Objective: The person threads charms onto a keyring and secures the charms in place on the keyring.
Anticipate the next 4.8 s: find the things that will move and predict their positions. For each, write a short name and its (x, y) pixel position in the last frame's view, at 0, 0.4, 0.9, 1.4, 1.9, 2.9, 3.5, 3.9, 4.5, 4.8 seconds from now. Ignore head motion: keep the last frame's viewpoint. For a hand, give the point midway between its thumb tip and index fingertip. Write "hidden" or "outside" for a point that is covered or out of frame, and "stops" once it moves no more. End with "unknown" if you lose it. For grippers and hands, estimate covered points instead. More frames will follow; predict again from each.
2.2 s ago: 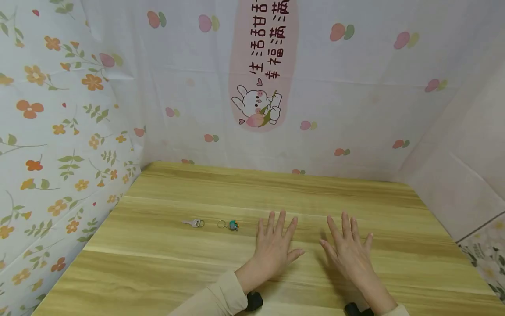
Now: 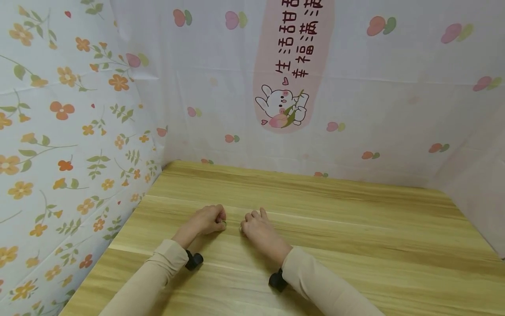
silver key on a small ring: hidden hidden (222, 233) (241, 221) (288, 245) (306, 259) (308, 253) (306, 259) (307, 261) (308, 263)
teal charm with keyring: hidden hidden hidden (256, 232) (307, 239) (324, 254) (328, 267) (331, 259) stops
left hand: (225, 226) (226, 227) (223, 226) (243, 222) (288, 240) (306, 253) (308, 249) (308, 259) (309, 262) (310, 263)
right hand: (250, 233) (250, 232) (249, 231) (254, 221) (299, 234) (315, 252) (317, 248) (316, 253) stops

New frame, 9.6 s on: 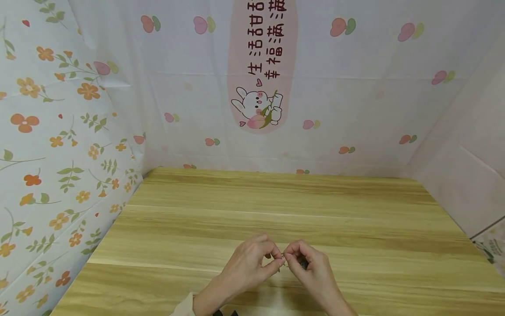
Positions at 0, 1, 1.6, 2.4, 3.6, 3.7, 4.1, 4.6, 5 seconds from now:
silver key on a small ring: (279, 265) (281, 264) (281, 263) (281, 265) (283, 268) (282, 269) (284, 270) (280, 260) (276, 247)
left hand: (283, 265) (282, 267) (284, 267) (284, 266) (285, 271) (284, 271) (284, 264) (281, 249) (280, 241)

